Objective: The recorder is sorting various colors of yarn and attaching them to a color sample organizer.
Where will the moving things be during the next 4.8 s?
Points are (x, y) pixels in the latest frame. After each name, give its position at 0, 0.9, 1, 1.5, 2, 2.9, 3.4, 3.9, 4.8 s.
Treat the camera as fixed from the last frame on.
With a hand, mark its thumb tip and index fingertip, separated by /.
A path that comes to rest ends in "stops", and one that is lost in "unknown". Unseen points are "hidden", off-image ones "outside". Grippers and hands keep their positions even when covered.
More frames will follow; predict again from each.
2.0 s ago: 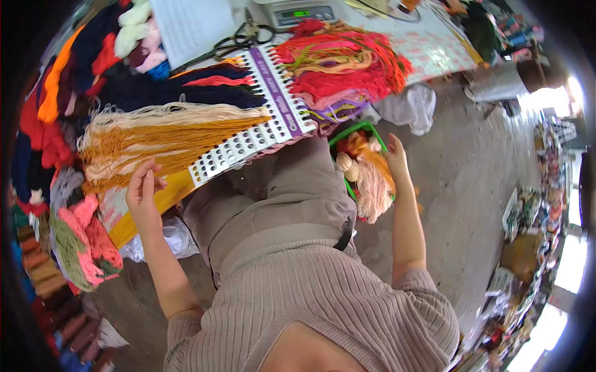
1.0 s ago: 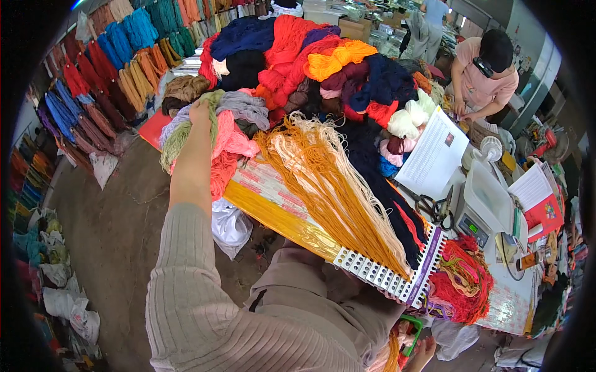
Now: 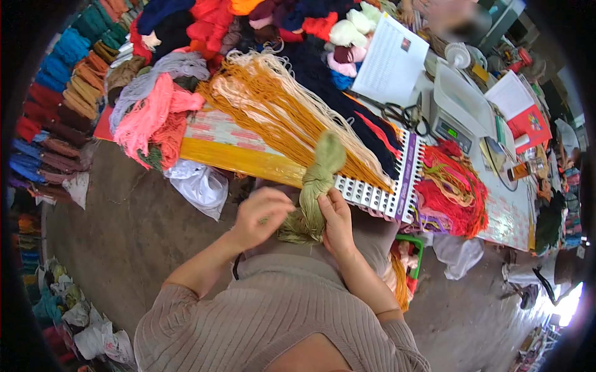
olive green yarn skein: (315, 191) (313, 228) (306, 228) (292, 212) (301, 210) (195, 134) (127, 150) (283, 193) (288, 187)
left hand: (283, 213)/(289, 208) (309, 217)/(315, 199) (306, 217)/(312, 199) (274, 196)/(280, 181) (233, 213)/(249, 219) (120, 111)/(161, 106) (52, 121)/(83, 89) (314, 194)/(330, 196) (312, 176)/(327, 179)
right hand: (321, 195)/(316, 183) (326, 223)/(327, 202) (322, 230)/(322, 205) (317, 228)/(322, 216) (388, 188)/(383, 184) (333, 206)/(329, 200) (327, 208)/(321, 203) (310, 212)/(309, 208) (342, 207)/(333, 215)

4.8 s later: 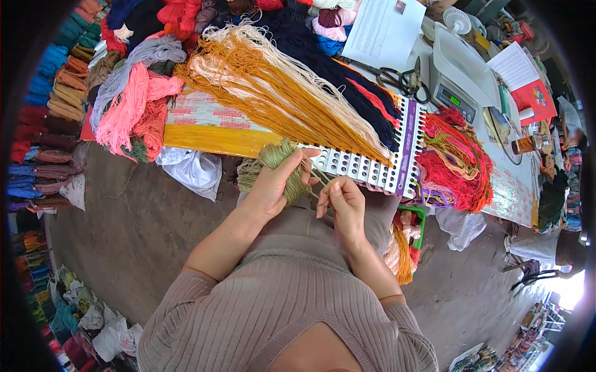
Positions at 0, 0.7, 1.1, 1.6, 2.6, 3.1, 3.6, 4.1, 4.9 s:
olive green yarn skein: (275, 166) (272, 163) (272, 163) (273, 162) (252, 165) (269, 143) (261, 143) (188, 144) (269, 168)
left hand: (299, 152)/(317, 153) (293, 151)/(309, 152) (287, 150)/(304, 152) (289, 149)/(310, 152) (283, 146)/(295, 147) (303, 147)/(305, 151) (289, 140)/(300, 131) (179, 107)/(186, 105) (276, 146)/(298, 150)
right hand: (336, 183)/(327, 192) (327, 184)/(320, 192) (329, 185)/(323, 191) (317, 196)/(314, 200) (314, 152)/(315, 154) (310, 148)/(311, 150) (312, 150)/(314, 152) (311, 150)/(313, 153) (304, 175)/(299, 179)

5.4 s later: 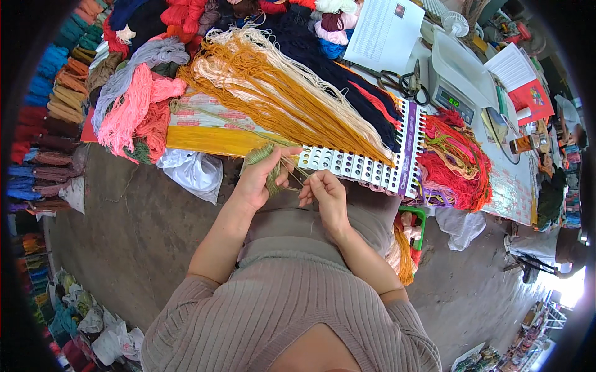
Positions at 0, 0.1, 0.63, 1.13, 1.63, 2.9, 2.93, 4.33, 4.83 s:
olive green yarn skein: (262, 162) (260, 162) (206, 169) (275, 169) (276, 145) (265, 172) (264, 172) (278, 166) (255, 177)
left hand: (277, 148)/(297, 151) (277, 147)/(296, 152) (160, 147)/(173, 134) (297, 149)/(309, 153) (314, 151)/(317, 156) (292, 163)/(310, 162) (292, 162)/(312, 162) (288, 146)/(309, 153) (223, 143)/(237, 154)
right hand: (313, 177)/(308, 184) (313, 177)/(308, 184) (507, 234)/(501, 234) (327, 152)/(325, 155) (321, 151)/(324, 153) (296, 179)/(293, 178) (298, 179)/(295, 179) (317, 179)/(313, 186) (445, 196)/(438, 195)

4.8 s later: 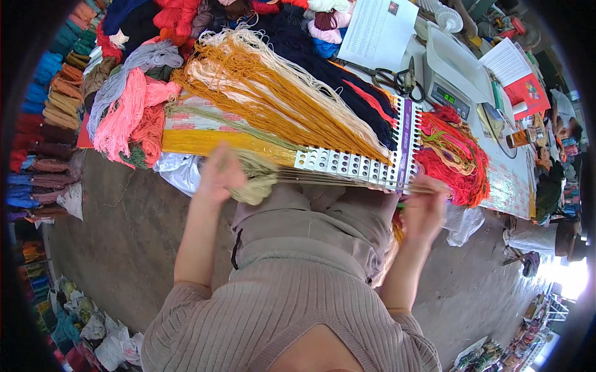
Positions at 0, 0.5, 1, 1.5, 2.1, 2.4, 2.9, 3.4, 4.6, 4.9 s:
olive green yarn skein: (251, 179) (247, 163) (279, 149) (263, 150) (218, 150) (223, 153) (280, 173) (264, 181) (285, 152) (261, 145)
left hand: (218, 145)/(233, 156) (281, 145)/(296, 142) (321, 152)/(325, 155) (287, 128)/(292, 129) (208, 107)/(215, 108) (228, 129)/(238, 127) (289, 150)/(315, 150) (274, 158)/(283, 184) (333, 154)/(333, 161) (288, 122)/(296, 126)
right hand: (443, 193)/(437, 192) (362, 163)/(364, 156) (335, 150)/(334, 152) (332, 155)/(335, 155) (330, 153)/(331, 158) (327, 164)/(326, 163) (317, 179)/(310, 184) (351, 189)/(349, 190) (341, 156)/(342, 158) (340, 159)/(343, 160)

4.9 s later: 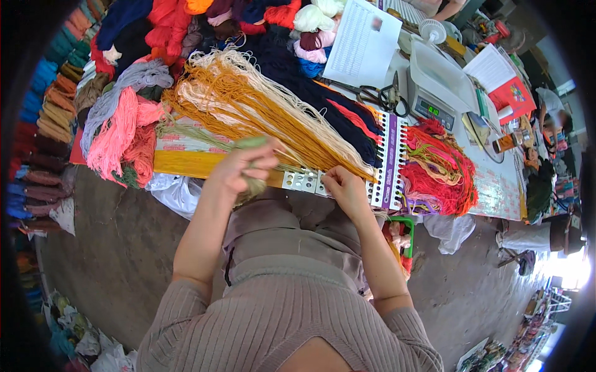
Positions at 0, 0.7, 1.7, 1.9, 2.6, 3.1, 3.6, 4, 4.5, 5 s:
olive green yarn skein: (250, 167) (187, 166) (250, 162) (216, 157) (216, 173) (273, 193) (269, 188) (263, 183) (232, 194) (227, 186)
left hand: (275, 145)/(283, 148) (178, 120)/(182, 123) (264, 155)/(262, 156) (238, 141)/(235, 134) (235, 160)/(251, 161) (286, 169)/(313, 174) (280, 165)/(299, 170) (278, 163)/(299, 169) (196, 158)/(203, 165) (275, 161)/(296, 161)
right hand: (326, 179)/(330, 180) (329, 177)/(329, 184) (316, 188)/(327, 177) (316, 188)/(327, 177) (318, 190)/(319, 185) (316, 196)/(310, 199) (324, 197)/(318, 201) (322, 197)/(316, 203) (440, 209)/(430, 201) (385, 188)/(389, 180)

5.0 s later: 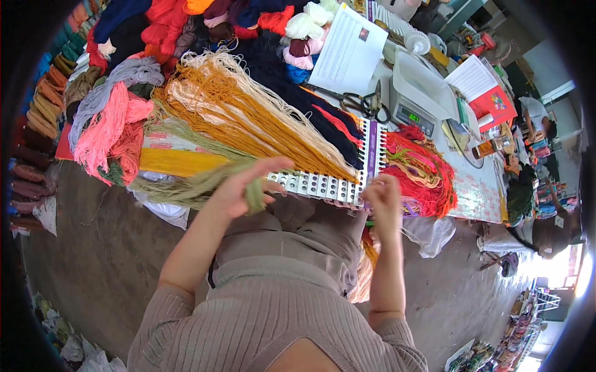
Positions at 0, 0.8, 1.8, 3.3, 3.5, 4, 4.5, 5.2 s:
olive green yarn skein: (214, 183) (272, 174) (184, 158) (252, 194) (246, 194) (173, 190) (296, 197) (286, 167)
white perforated yarn organizer card: (321, 186) (336, 186) (327, 186) (325, 205) (325, 205) (325, 205) (339, 198) (338, 192)
left hand: (262, 159)/(283, 160) (313, 176)/(312, 186) (168, 107)/(177, 111) (266, 176)/(292, 177) (269, 183)/(285, 209) (158, 146)/(180, 127) (322, 176)/(325, 181) (321, 176)/(321, 187)
right hand: (369, 189)/(373, 181) (320, 177)/(324, 178) (323, 174)/(321, 181) (315, 205)/(308, 216) (324, 219)/(324, 222) (484, 243)/(484, 234) (334, 179)/(332, 182) (328, 177)/(329, 180)

